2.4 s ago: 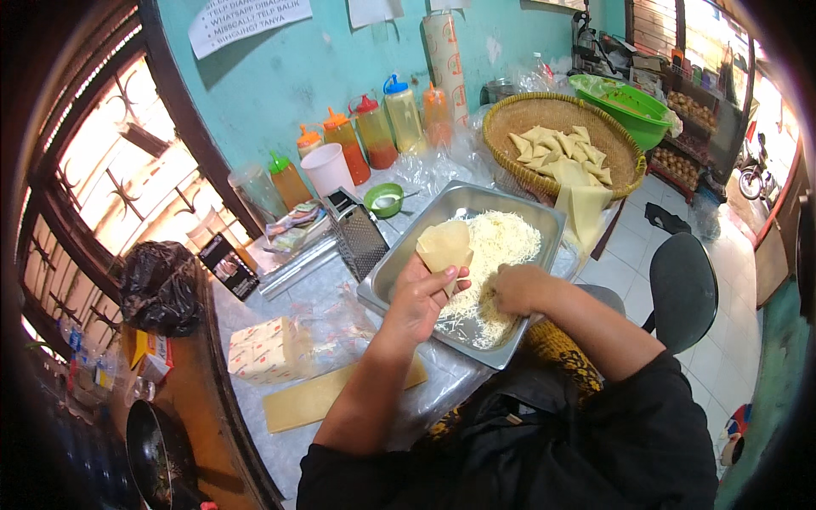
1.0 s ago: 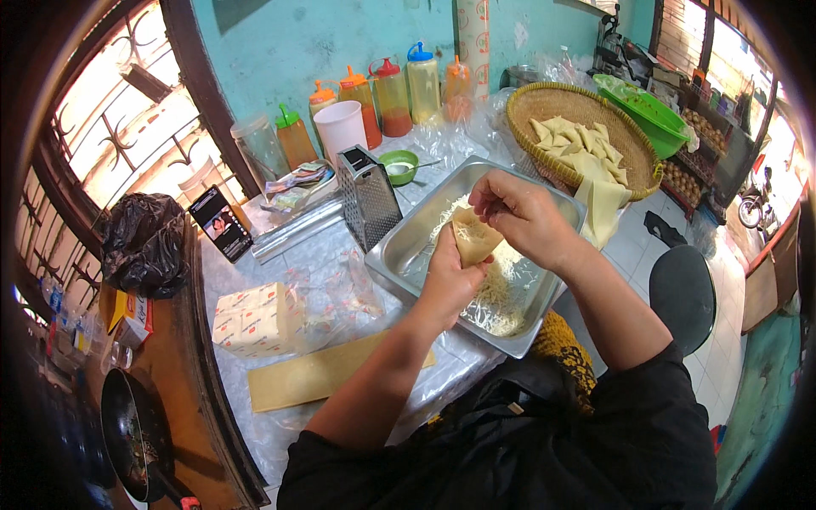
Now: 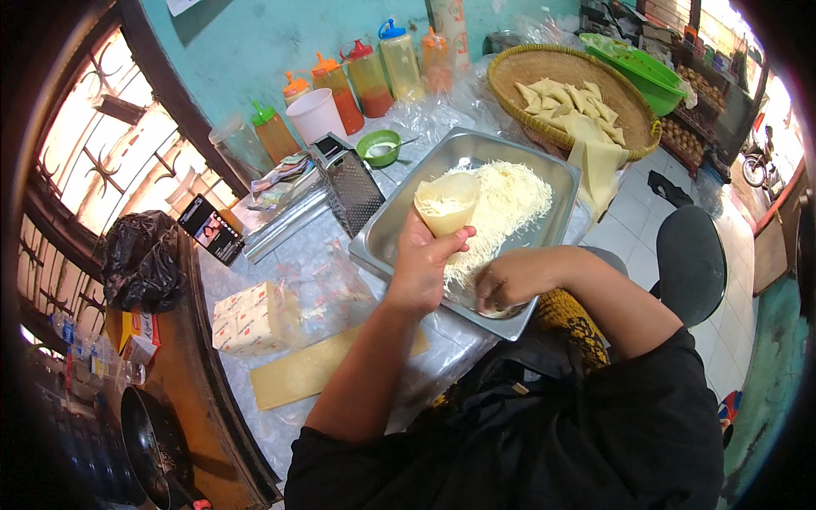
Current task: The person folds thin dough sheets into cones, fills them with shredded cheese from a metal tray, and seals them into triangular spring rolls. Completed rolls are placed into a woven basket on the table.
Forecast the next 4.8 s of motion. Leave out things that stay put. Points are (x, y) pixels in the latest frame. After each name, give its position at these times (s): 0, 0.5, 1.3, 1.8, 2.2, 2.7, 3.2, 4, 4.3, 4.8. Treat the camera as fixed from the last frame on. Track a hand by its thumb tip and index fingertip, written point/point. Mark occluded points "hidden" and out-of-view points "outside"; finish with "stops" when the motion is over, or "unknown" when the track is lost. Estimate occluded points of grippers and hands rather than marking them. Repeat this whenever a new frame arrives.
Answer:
folded triangular dough wrapper: (446, 205) (463, 212) (470, 215) (471, 221) (474, 216) (472, 218) (472, 222) (475, 221) (474, 216) (485, 227)
left hand: (467, 235)/(448, 194) (478, 240)/(460, 195) (482, 242)/(473, 203) (476, 225)/(479, 209) (484, 232)/(484, 210) (475, 222)/(478, 204) (478, 229)/(479, 212) (482, 234)/(477, 215) (481, 224)/(482, 210) (501, 241)/(502, 222)
right hand: (496, 307)/(481, 308) (523, 252)/(511, 255) (480, 198)/(463, 184) (483, 196)/(462, 182) (485, 201)/(470, 188) (497, 184)/(477, 173) (487, 205)/(468, 187) (508, 227)/(501, 210) (517, 229)/(509, 210) (513, 237)/(502, 208)

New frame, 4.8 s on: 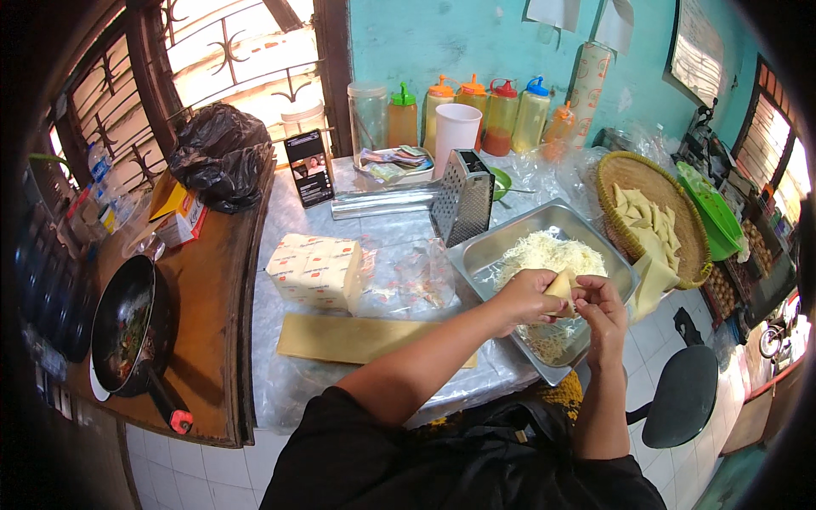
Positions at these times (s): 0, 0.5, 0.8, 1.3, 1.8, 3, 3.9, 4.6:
folded triangular dough wrapper: (561, 288) (561, 268) (585, 284) (594, 299) (599, 304) (604, 332) (580, 285) (544, 295)
left hand: (569, 304)/(572, 291) (565, 277)/(567, 267) (588, 289)/(592, 279) (592, 314)/(596, 293) (592, 306)/(598, 296) (572, 287)/(591, 300) (555, 242)/(573, 272) (547, 266)/(557, 278)
right hand: (580, 305)/(580, 279) (610, 305)/(588, 308) (633, 318)/(581, 285) (599, 322)/(590, 274) (597, 318)/(595, 278) (582, 330)/(584, 299) (573, 295)/(574, 269) (545, 296)/(528, 293)

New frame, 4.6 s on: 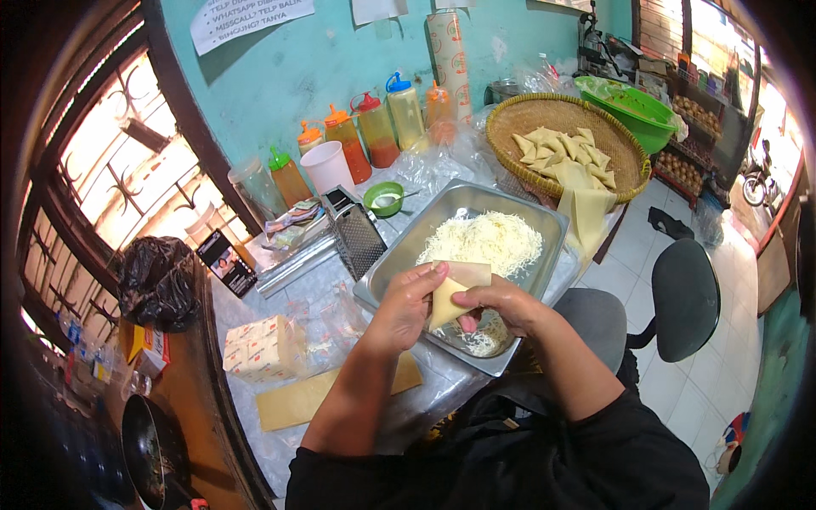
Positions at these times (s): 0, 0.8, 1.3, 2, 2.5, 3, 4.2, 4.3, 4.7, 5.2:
folded triangular dough wrapper: (455, 291) (445, 268) (469, 265) (484, 258) (480, 276) (462, 275) (455, 269) (475, 280) (473, 276) (435, 275)
left hand: (442, 264)/(463, 268) (420, 250)/(438, 253) (439, 260)/(460, 249) (483, 274)/(485, 245) (441, 265)/(500, 240) (430, 263)/(480, 246) (453, 290)/(460, 245) (467, 303)/(477, 259) (477, 302)/(472, 260) (438, 270)/(464, 234)
right hand: (454, 293)/(443, 294) (458, 318)/(443, 286) (485, 284)/(476, 252) (495, 291)/(504, 245) (472, 313)/(498, 234) (456, 315)/(480, 235) (495, 333)/(469, 277) (524, 330)/(470, 269) (520, 302)/(528, 233) (442, 326)/(450, 239)

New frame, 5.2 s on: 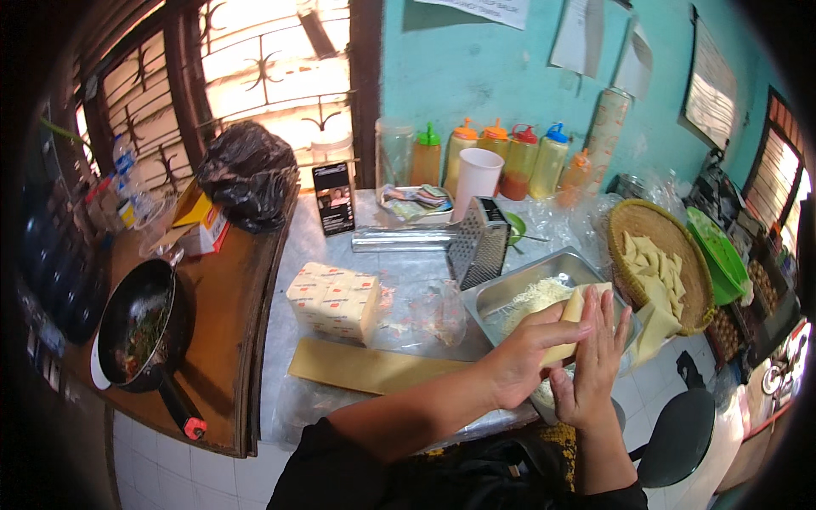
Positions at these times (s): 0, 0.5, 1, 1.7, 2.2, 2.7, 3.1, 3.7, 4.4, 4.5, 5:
folded triangular dough wrapper: (569, 321) (504, 242) (350, 190) (434, 201) (460, 215) (484, 239) (490, 253) (491, 254) (470, 246) (471, 247) (477, 250)
metal box grater: (479, 242) (479, 242) (455, 245) (438, 244) (425, 242) stops
metal spoon: (528, 237) hidden hidden (524, 237) (531, 246) (531, 242) (531, 220) (531, 240) (522, 240) (517, 244) (519, 249)
left hand: (586, 320)/(597, 301) (508, 245)/(510, 224) (348, 191)/(344, 164) (438, 209)/(439, 181) (463, 224)/(466, 196) (486, 250)/(485, 216) (490, 264)/(490, 229) (487, 265)/(496, 227) (468, 254)/(470, 221) (469, 255)/(471, 221) (478, 255)/(481, 228)
right hand: (553, 365)/(590, 299) (544, 244)/(551, 195) (471, 228)/(478, 207) (533, 240)/(535, 240) (549, 245)/(547, 246) (556, 249)/(546, 245) (565, 249)/(552, 233) (574, 270)/(562, 253) (548, 250)/(542, 246) (542, 253)/(539, 250) (546, 257)/(538, 252)

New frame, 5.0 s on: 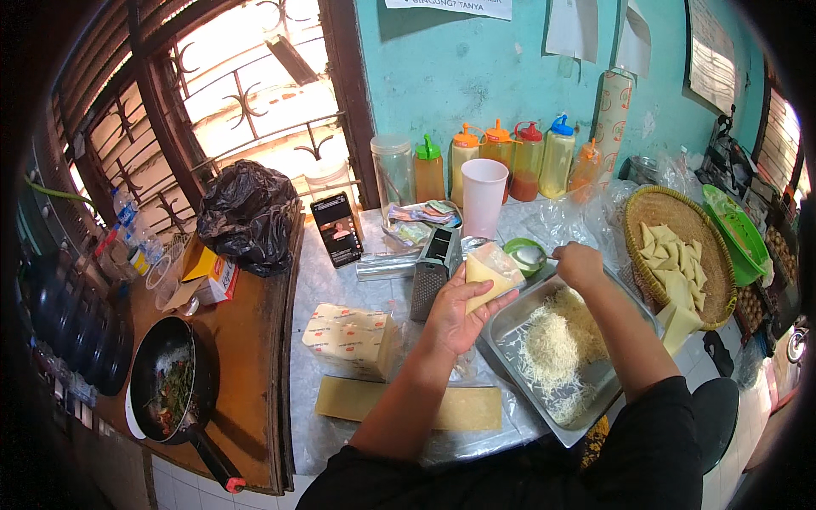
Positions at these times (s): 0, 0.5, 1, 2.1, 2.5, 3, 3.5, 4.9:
folded triangular dough wrapper: (490, 275) (480, 270) (483, 271) (507, 271) (540, 287) (547, 298) (545, 310) (582, 333)
metal spoon: (535, 256) (530, 246) (544, 250) (547, 243) (544, 248) (540, 253) stops
left hand: (491, 283)/(492, 250) (483, 279)/(482, 239) (487, 281)/(486, 239) (507, 292)/(511, 243) (536, 313)/(543, 256) (545, 321)/(559, 264) (523, 284)/(569, 273) (582, 334)/(588, 322)
right hand: (563, 264)/(556, 258) (572, 273)/(557, 261) (586, 273)/(571, 261) (551, 248)/(547, 246) (581, 265)/(563, 271) (559, 331)/(566, 321) (537, 355)/(553, 299) (630, 367)/(607, 303)

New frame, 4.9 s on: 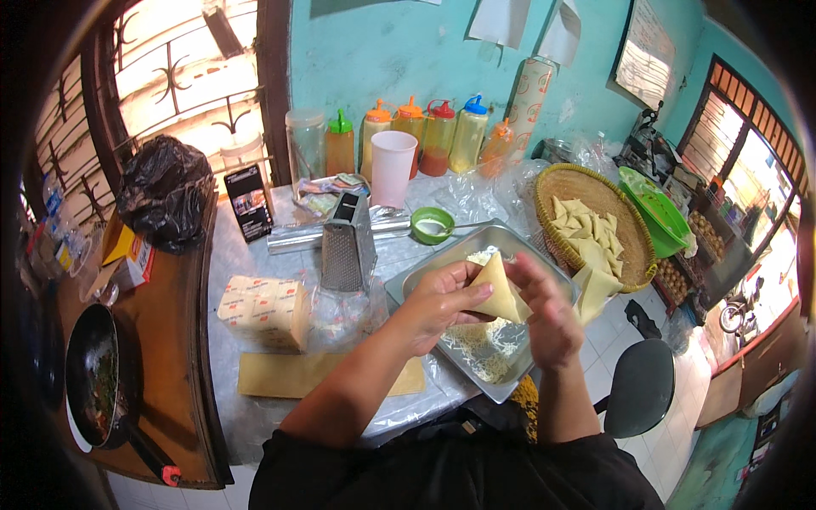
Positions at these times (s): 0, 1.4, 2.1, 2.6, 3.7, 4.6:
folded triangular dough wrapper: (495, 291) (489, 324) (587, 252) (587, 254) hidden hidden
thin dough sheet strip: (594, 289) (594, 289) (594, 289) (588, 296) (624, 293) (620, 386)
left hand: (494, 286)/(500, 277) (490, 321)/(491, 295) (479, 343)/(491, 302) (488, 368)/(507, 349) (512, 358)/(520, 342) (606, 360)/(608, 341)
right hand: (549, 312)/(517, 258) (496, 349)/(516, 295) (587, 263)/(613, 248) (577, 326)/(579, 316) (608, 284)/(604, 282) (583, 426)/(578, 399)

